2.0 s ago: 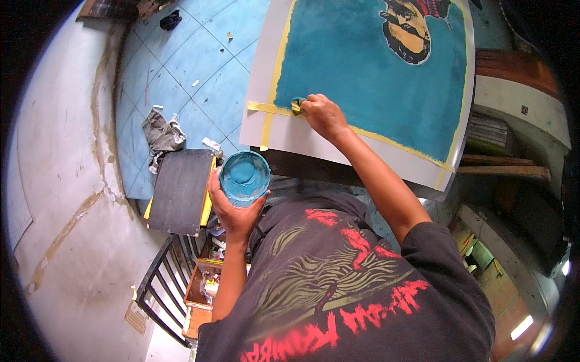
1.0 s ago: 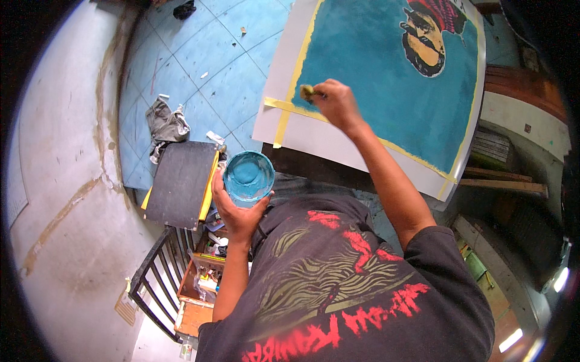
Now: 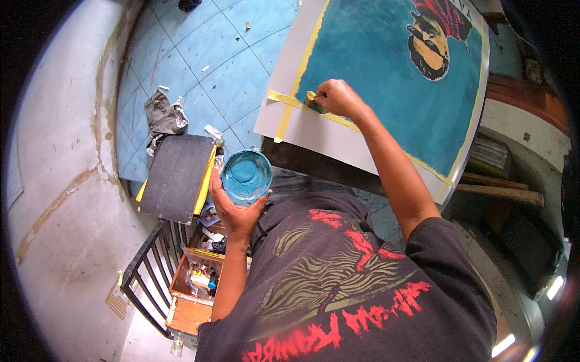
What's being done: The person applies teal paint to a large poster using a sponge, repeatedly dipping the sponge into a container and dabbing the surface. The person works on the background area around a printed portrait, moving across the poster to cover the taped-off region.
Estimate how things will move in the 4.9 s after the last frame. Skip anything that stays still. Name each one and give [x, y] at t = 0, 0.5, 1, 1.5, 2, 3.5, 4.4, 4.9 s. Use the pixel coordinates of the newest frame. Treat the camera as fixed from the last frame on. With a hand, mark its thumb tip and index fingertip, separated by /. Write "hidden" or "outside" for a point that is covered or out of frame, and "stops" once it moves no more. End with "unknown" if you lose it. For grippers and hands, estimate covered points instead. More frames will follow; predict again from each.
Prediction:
round tub of teal paint: [247, 176] [251, 176] [254, 176] [256, 177] [259, 178] [266, 173] [271, 172] [273, 172]
yellow paint-stained sponge: [314, 101] [326, 101] [327, 104] [340, 111] [342, 111] [371, 97] [384, 76] [345, 62]
right hand: [319, 98]/[320, 93] [335, 101]/[331, 99] [333, 104]/[334, 100] [348, 110]/[347, 106] [351, 111]/[348, 108] [373, 102]/[375, 98] [385, 81]/[385, 84] [352, 69]/[352, 70]

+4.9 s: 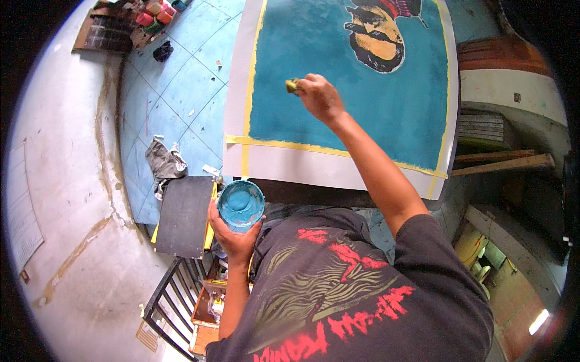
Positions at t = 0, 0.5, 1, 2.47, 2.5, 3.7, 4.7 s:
round tub of teal paint: [241, 205] [238, 204] [240, 206] [248, 211] [249, 210] [334, 160] [286, 200]
yellow paint-stained sponge: [292, 86] [325, 61] [331, 66] [307, 52] [309, 53] [352, 165] [368, 123]
left hand: [263, 219]/[214, 200] [260, 217]/[211, 200] [264, 218]/[215, 201] [271, 221]/[222, 208] [272, 220]/[223, 207] [342, 181]/[313, 144] [303, 214]/[265, 190]
right hand: [300, 91]/[301, 92] [329, 64]/[329, 63] [337, 67]/[337, 66] [312, 54]/[314, 55] [314, 60]/[315, 60] [365, 173]/[366, 165] [373, 127]/[370, 123]

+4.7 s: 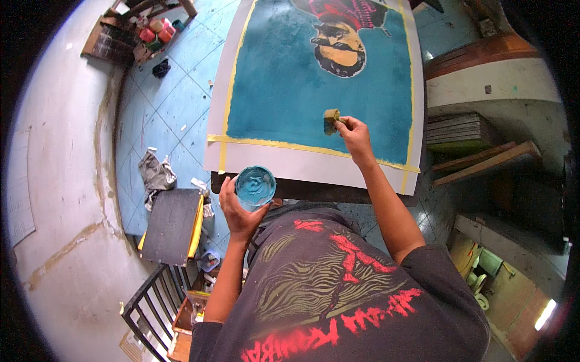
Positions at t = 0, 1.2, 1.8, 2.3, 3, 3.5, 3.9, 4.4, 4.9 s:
round tub of teal paint: [255, 187] hidden [253, 198] [256, 203] [255, 209] [254, 210] [243, 211] [229, 211] [227, 209]
yellow paint-stained sponge: [331, 120] [299, 94] [301, 106] [309, 118] [300, 89] [291, 125] [276, 128] [271, 127] [301, 128]
right hand: [335, 123]/[333, 121] [305, 95]/[305, 93] [305, 109]/[306, 108] [314, 123]/[316, 121] [305, 88]/[306, 88] [298, 123]/[298, 125] [282, 125]/[283, 127] [278, 130]/[280, 129] [305, 132]/[306, 128]

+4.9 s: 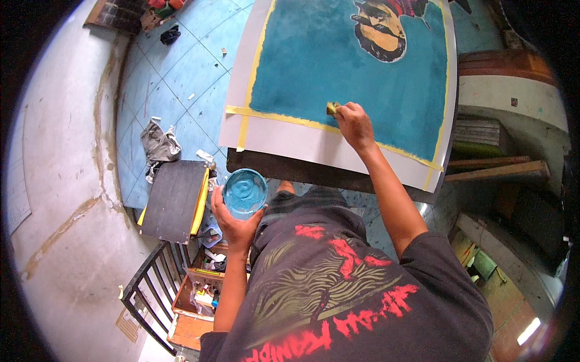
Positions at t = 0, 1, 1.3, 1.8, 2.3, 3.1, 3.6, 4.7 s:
yellow paint-stained sponge: [332, 109] [342, 91] [330, 102] [316, 88] [333, 70] [334, 107] [314, 112] [318, 111]
right hand: [336, 114]/[337, 110] [344, 95]/[345, 90] [335, 109]/[337, 109] [323, 86]/[324, 86] [336, 76]/[337, 74] [340, 107]/[341, 107] [320, 115]/[323, 114] [325, 112]/[327, 113]

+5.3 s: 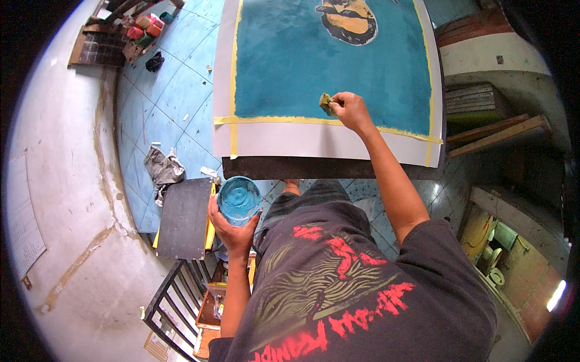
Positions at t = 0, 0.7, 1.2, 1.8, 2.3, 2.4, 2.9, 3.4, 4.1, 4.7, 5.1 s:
round tub of teal paint: [238, 200] [244, 194] [238, 195] [237, 196] [246, 195] [250, 193] [263, 186] [269, 186] [277, 190] [285, 193] [291, 195]
yellow paint-stained sponge: [326, 103] [320, 113] [311, 100] [302, 87] [309, 64] [313, 66] [330, 78] [317, 70] [311, 53] [324, 66] [324, 70]
left hand: [259, 211]/[215, 196] [265, 206]/[220, 190] [260, 206]/[214, 191] [260, 206]/[213, 193] [268, 204]/[220, 194] [272, 203]/[224, 193] [286, 197]/[238, 185] [292, 195]/[243, 184] [299, 199]/[250, 191] unknown
right hand: [332, 103]/[332, 100] [326, 109]/[328, 108] [312, 101]/[314, 100] [306, 91]/[308, 91] [314, 67]/[314, 68] [319, 66]/[319, 67] [335, 83]/[335, 85] [324, 69]/[325, 70] [320, 52]/[320, 52] [331, 65]/[331, 66] [333, 73]/[332, 74]

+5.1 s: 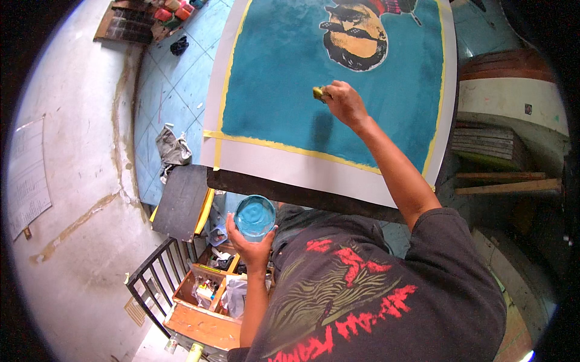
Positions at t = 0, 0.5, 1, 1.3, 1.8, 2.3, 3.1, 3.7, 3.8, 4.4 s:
round tub of teal paint: [255, 217] [258, 223] [243, 222] [237, 220] [270, 189] [303, 186] [266, 220] [255, 224] stops
yellow paint-stained sponge: [318, 93] [313, 86] [315, 95] [345, 82] [307, 191] [336, 174] [325, 129] [311, 133] [311, 130] [323, 103]
left hand: [275, 227]/[231, 215] [279, 233]/[235, 221] [264, 233]/[221, 217] [252, 235]/[218, 211] [286, 210]/[245, 173] [318, 209]/[278, 169] [284, 233]/[242, 216] [274, 236]/[231, 222] stops
right hand: [327, 98]/[327, 98] [323, 90]/[323, 92] [321, 99]/[321, 98] [351, 86]/[348, 88] [319, 194]/[311, 187] [343, 182]/[340, 175] [329, 131]/[331, 128] [318, 129]/[321, 127] [318, 129]/[321, 127] [330, 104]/[332, 102]

